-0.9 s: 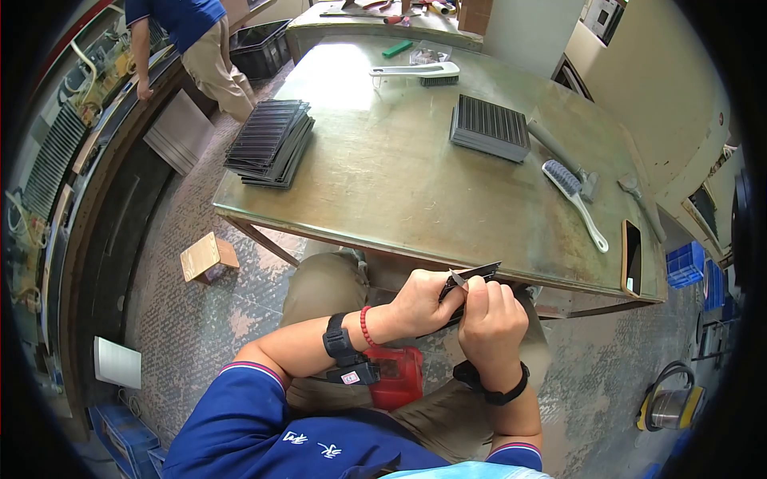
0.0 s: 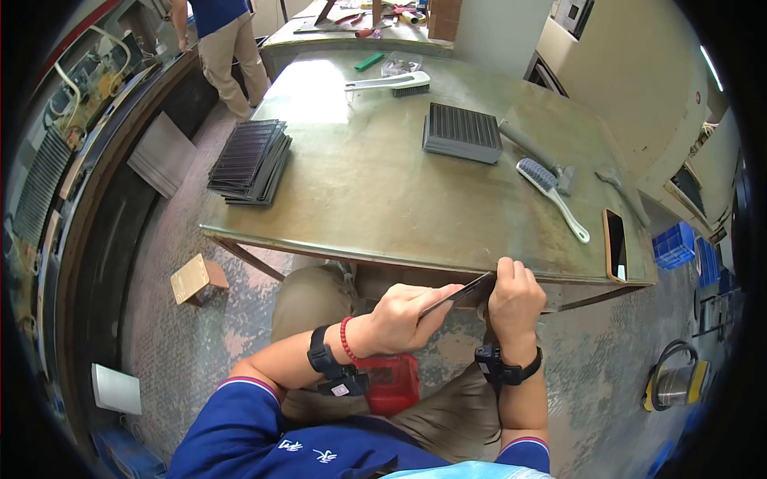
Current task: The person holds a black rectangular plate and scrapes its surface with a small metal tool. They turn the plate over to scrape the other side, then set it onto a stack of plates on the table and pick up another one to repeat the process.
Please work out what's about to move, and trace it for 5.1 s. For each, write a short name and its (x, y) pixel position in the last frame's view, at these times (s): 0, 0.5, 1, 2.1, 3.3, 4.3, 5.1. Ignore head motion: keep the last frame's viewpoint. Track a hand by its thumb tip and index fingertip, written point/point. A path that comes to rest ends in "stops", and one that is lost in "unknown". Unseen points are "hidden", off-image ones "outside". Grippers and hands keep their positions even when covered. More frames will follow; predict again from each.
black ribbed rectangular plate: (465, 292) (457, 287) (444, 303) (473, 288) (476, 286) (467, 259) (469, 268)
small metal scraper blade: (449, 289) (454, 291) (503, 260) (542, 253) (548, 255) (449, 286) (451, 289)
left hand: (447, 307)/(462, 285) (448, 298)/(458, 277) (444, 288)/(454, 278) (443, 289)/(442, 307) (452, 303)/(464, 282) (438, 293)/(451, 250) (438, 299)/(456, 258)
right hand: (503, 276)/(502, 271) (462, 295)/(468, 287) (502, 271)/(504, 271) (523, 256)/(518, 257) (530, 255)/(525, 260) (466, 303)/(460, 280) (469, 307)/(465, 282)

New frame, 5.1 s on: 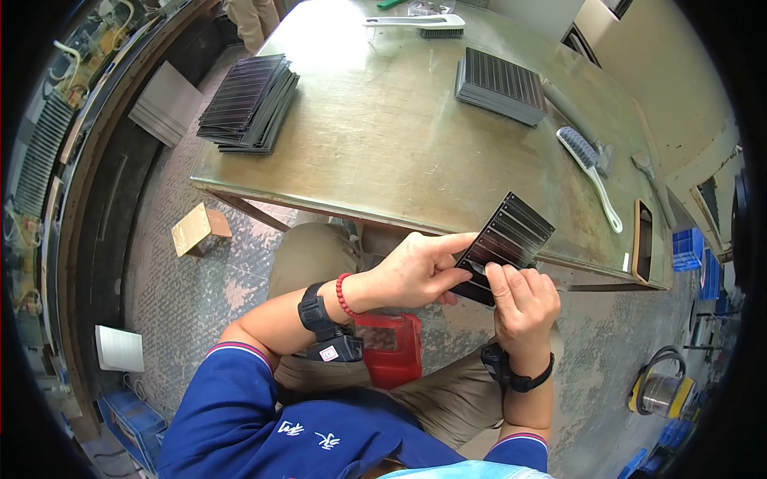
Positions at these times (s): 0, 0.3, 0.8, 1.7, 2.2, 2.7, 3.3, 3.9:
black ribbed rectangular plate: (502, 247) (502, 251) (497, 237) (501, 238) (496, 233) (493, 222) (512, 243) (512, 244)
small metal scraper blade: (478, 268) (480, 272) (502, 269) (493, 270) (502, 267) (529, 262) (552, 262) (584, 259)
left hand: (462, 278)/(488, 233) (461, 280)/(489, 237) (455, 265)/(481, 223) (463, 266)/(479, 226) (459, 265)/(478, 223) (460, 248)/(471, 210) (478, 273)/(492, 238) (476, 258)/(492, 236)
right hand: (496, 291)/(496, 263) (497, 294)/(498, 266) (513, 291)/(513, 265) (510, 293)/(510, 267) (515, 293)/(518, 265) (539, 273)/(543, 263) (502, 270)/(545, 250) (568, 252)/(570, 266)

